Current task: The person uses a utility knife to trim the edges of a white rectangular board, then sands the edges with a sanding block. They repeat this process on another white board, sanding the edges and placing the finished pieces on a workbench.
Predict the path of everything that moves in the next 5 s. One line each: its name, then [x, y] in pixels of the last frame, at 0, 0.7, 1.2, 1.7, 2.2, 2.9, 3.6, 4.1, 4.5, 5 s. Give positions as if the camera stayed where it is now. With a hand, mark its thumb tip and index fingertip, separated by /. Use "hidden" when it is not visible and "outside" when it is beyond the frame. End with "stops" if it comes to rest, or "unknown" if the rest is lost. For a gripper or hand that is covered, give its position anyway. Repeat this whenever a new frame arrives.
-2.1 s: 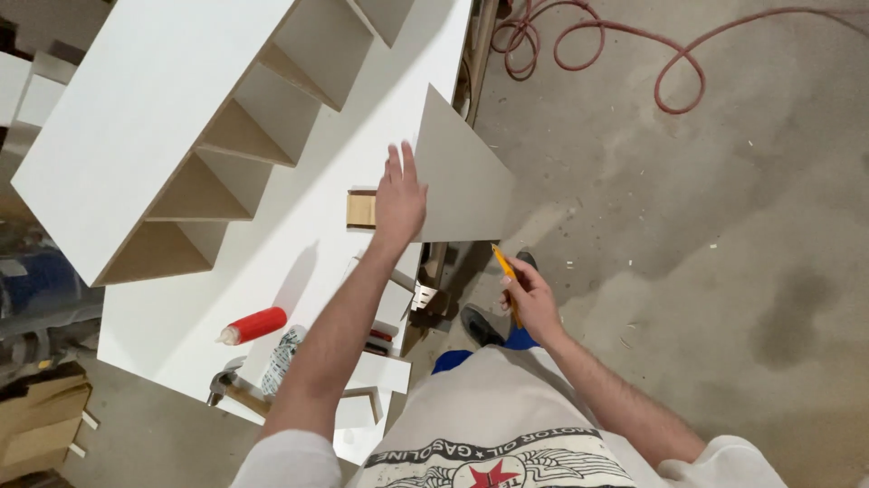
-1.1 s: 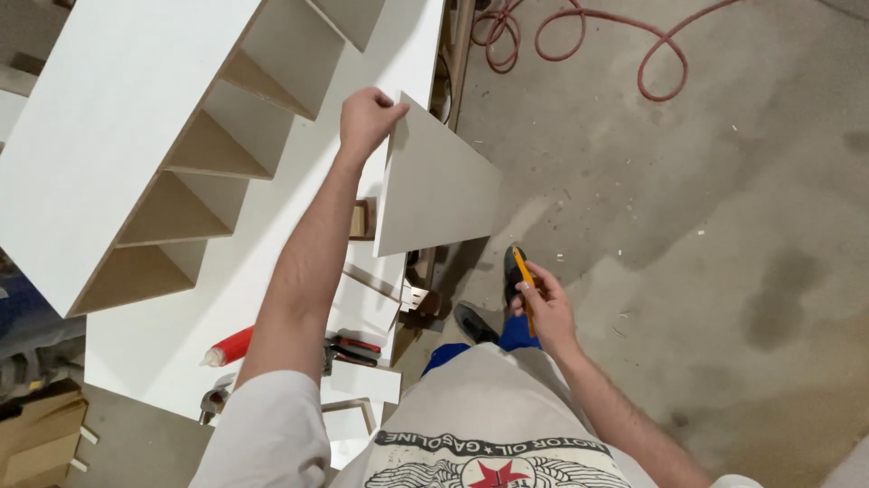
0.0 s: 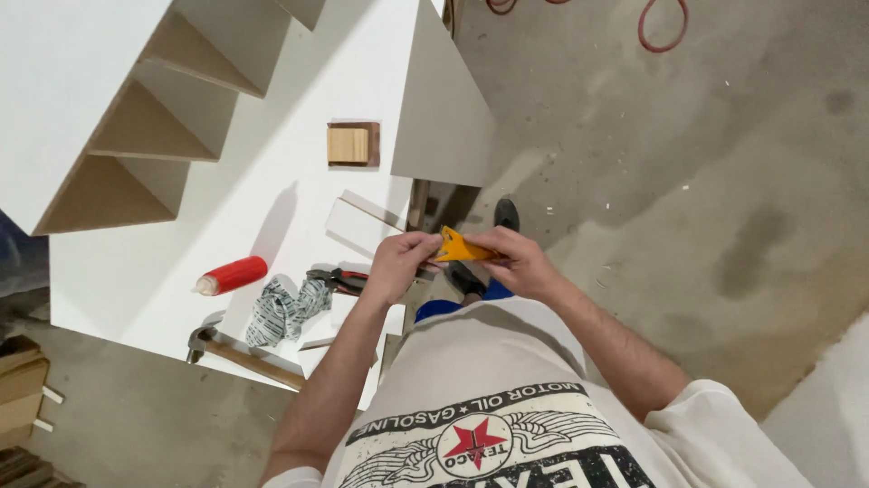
white rectangular board: [443, 108] [443, 108] [445, 109] [454, 101] [433, 111] [470, 104] [480, 55] [460, 93] [431, 112] [434, 118]
yellow scraper knife: [462, 247] [422, 195] [397, 188] [415, 93] [452, 24] [610, 142] [631, 32] [567, 63] [441, 41] [430, 26]
left hand: [437, 237]/[442, 243] [366, 159]/[366, 157] [383, 158]/[379, 148] [384, 159]/[381, 151] [390, 168]/[381, 148] [460, 16]/outside outside outside outside outside
right hand: [479, 259]/[468, 234] [430, 213]/[426, 190] [402, 203]/[400, 179] [419, 96]/[417, 79] [457, 26]/[458, 3] [614, 137]/[612, 122] [638, 31]/[627, 19] [570, 56]/[557, 42] [447, 43]/[442, 29] [431, 18]/[430, 9]

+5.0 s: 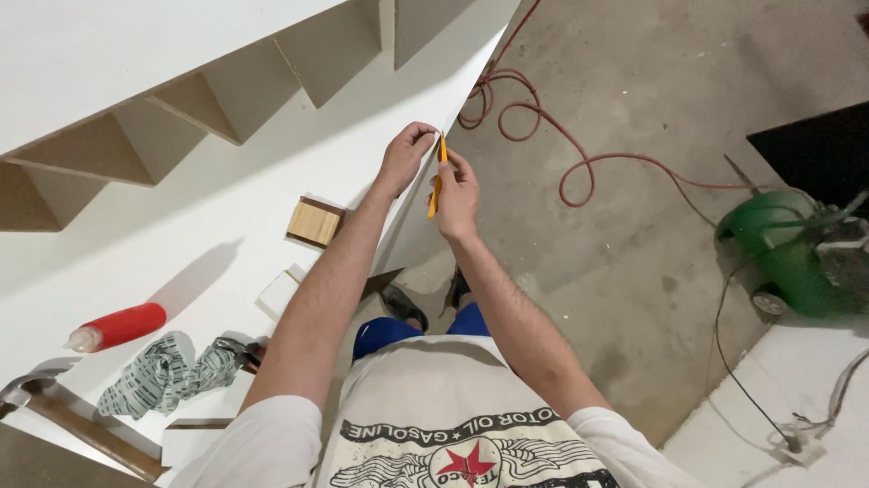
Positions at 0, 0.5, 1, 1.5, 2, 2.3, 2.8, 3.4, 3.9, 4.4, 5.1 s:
white rectangular board: [410, 228] [410, 213] [410, 212] [426, 209] [439, 212] [441, 218] [445, 224] [455, 236] [482, 233] [526, 229] [536, 274]
yellow scraper knife: [440, 165] [445, 157] [497, 182] [463, 81] [438, 84] stops
wooden sanding block: [315, 222] [315, 222] [315, 222] [315, 222] [315, 222] [315, 222] [315, 222] [315, 222] [339, 223] [451, 197] [518, 265]
left hand: [433, 135]/[438, 131] [435, 133]/[440, 129] [441, 133]/[436, 129] [388, 246]/[368, 249] [382, 268]/[370, 264] [384, 265]/[376, 266] [394, 278]/[385, 273] [424, 291]/[413, 293] [442, 298]/[435, 302] [509, 261]/[497, 289] [542, 292]/[527, 313]
right hand: [445, 163]/[444, 152] [450, 157]/[450, 148] [498, 178]/[499, 165] [476, 90]/[471, 73] [450, 85]/[440, 71] [457, 147]/[443, 140] [468, 142]/[454, 139] [467, 180]/[461, 167] [333, 238]/[317, 208] [440, 197]/[436, 209] [541, 268]/[523, 275]

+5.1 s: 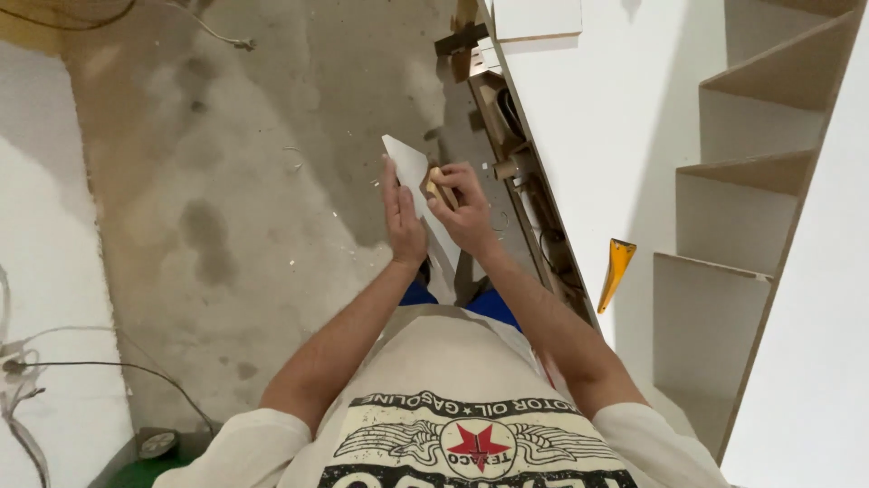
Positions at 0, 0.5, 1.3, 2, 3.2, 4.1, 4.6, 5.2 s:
white rectangular board: [421, 197] [420, 190] [435, 224] [433, 218] [436, 207] [447, 188] [456, 191] [465, 195]
wooden sanding block: [440, 188] [430, 228] [417, 180] [405, 139] [432, 187] [472, 250] [488, 270] [491, 262]
left hand: [403, 188]/[394, 162] [394, 191]/[388, 170] [399, 190]/[395, 169] [403, 184]/[397, 163] [411, 186]/[403, 162] [427, 177]/[415, 150] [444, 207]/[429, 185] [453, 200]/[436, 177]
right hand: [430, 199]/[435, 180] [424, 244]/[423, 226] [409, 194]/[409, 180] [398, 157]/[404, 146] [435, 216]/[431, 202] [472, 270]/[467, 256] [489, 287]/[486, 274] [491, 276]/[488, 262]

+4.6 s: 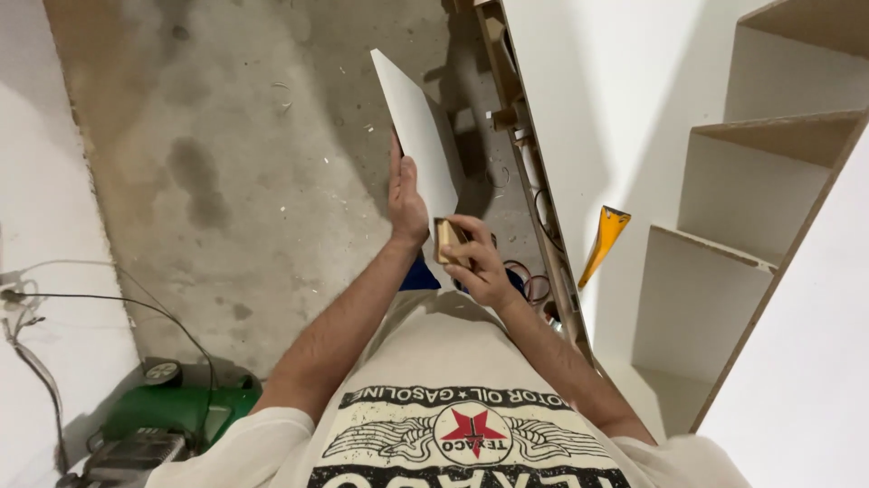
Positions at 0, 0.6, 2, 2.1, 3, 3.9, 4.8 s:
white rectangular board: [421, 149] [428, 155] [435, 134] [434, 137] [434, 133] [444, 143] [439, 135]
wooden sanding block: [449, 243] [455, 233] [462, 210] [464, 222] [449, 161] [440, 91] [437, 75]
left hand: [405, 168]/[390, 140] [413, 160]/[397, 132] [425, 154]/[408, 123] [423, 154]/[406, 122] [430, 155]/[417, 122] [436, 154]/[435, 129] [436, 144]/[424, 105]
right hand: [445, 263]/[441, 249] [448, 251]/[445, 235] [457, 240]/[455, 227] [456, 242]/[452, 228] [446, 195]/[443, 181] [433, 116]/[433, 109] [433, 97]/[432, 81]

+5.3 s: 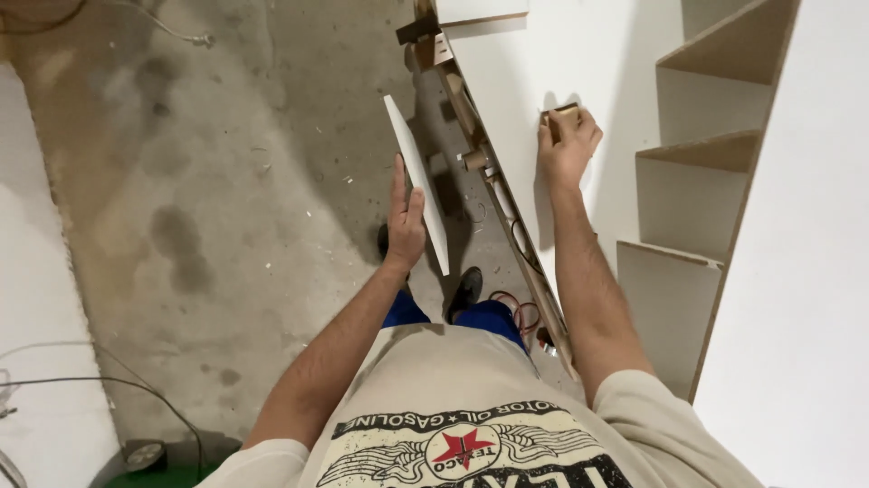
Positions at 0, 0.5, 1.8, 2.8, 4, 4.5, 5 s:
white rectangular board: [418, 183] [428, 188] [429, 187] [411, 187] [450, 155] [459, 155] [446, 157]
yellow scraper knife: [583, 253] [589, 253] [470, 280] [402, 110] [514, 131] stops
left hand: [417, 191]/[398, 159] [409, 191]/[398, 162] [409, 188]/[399, 159] [401, 190]/[391, 160] [429, 104]/[432, 95] [429, 75]/[444, 72] [422, 77]/[434, 75]
right hand: [540, 132]/[552, 116] [554, 269]/[581, 252] [486, 287]/[472, 271] [418, 122]/[407, 108] [454, 203]/[464, 212] [400, 181]/[464, 168] [394, 148]/[457, 133]

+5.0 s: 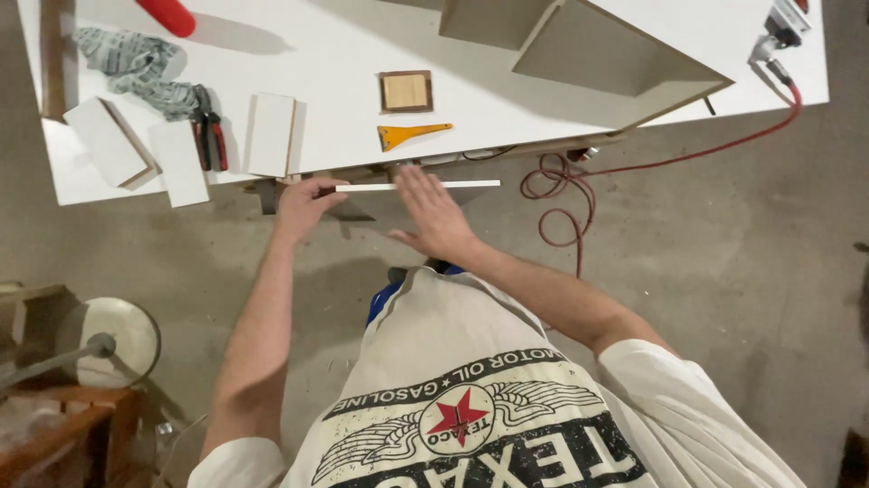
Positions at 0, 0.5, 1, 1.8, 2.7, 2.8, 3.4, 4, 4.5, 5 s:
white rectangular board: [414, 192] [414, 194] [416, 178] [393, 150] [369, 165] [369, 164] [404, 180] [414, 183] [300, 215] [122, 251]
yellow scraper knife: [407, 133] [407, 133] [407, 133] [333, 45] outside outside outside outside hidden hidden
wooden sanding block: [405, 91] [405, 91] [400, 93] [363, 48] outside outside outside outside hidden hidden
left hand: [346, 195]/[346, 184] [348, 178]/[346, 178] [340, 176]/[340, 167] [333, 161]/[337, 153] [334, 184]/[346, 188] [328, 183]/[336, 182] [332, 191]/[338, 189] [335, 188]/[335, 179] [199, 224]/[203, 215] outside
right hand: [394, 234]/[399, 178] [494, 175]/[501, 168] [420, 137]/[411, 104] [342, 60]/[328, 30] outside [245, 31]/[259, 52] [459, 183]/[461, 176] [483, 197]/[490, 188] [385, 208]/[391, 206] [219, 222]/[224, 220]

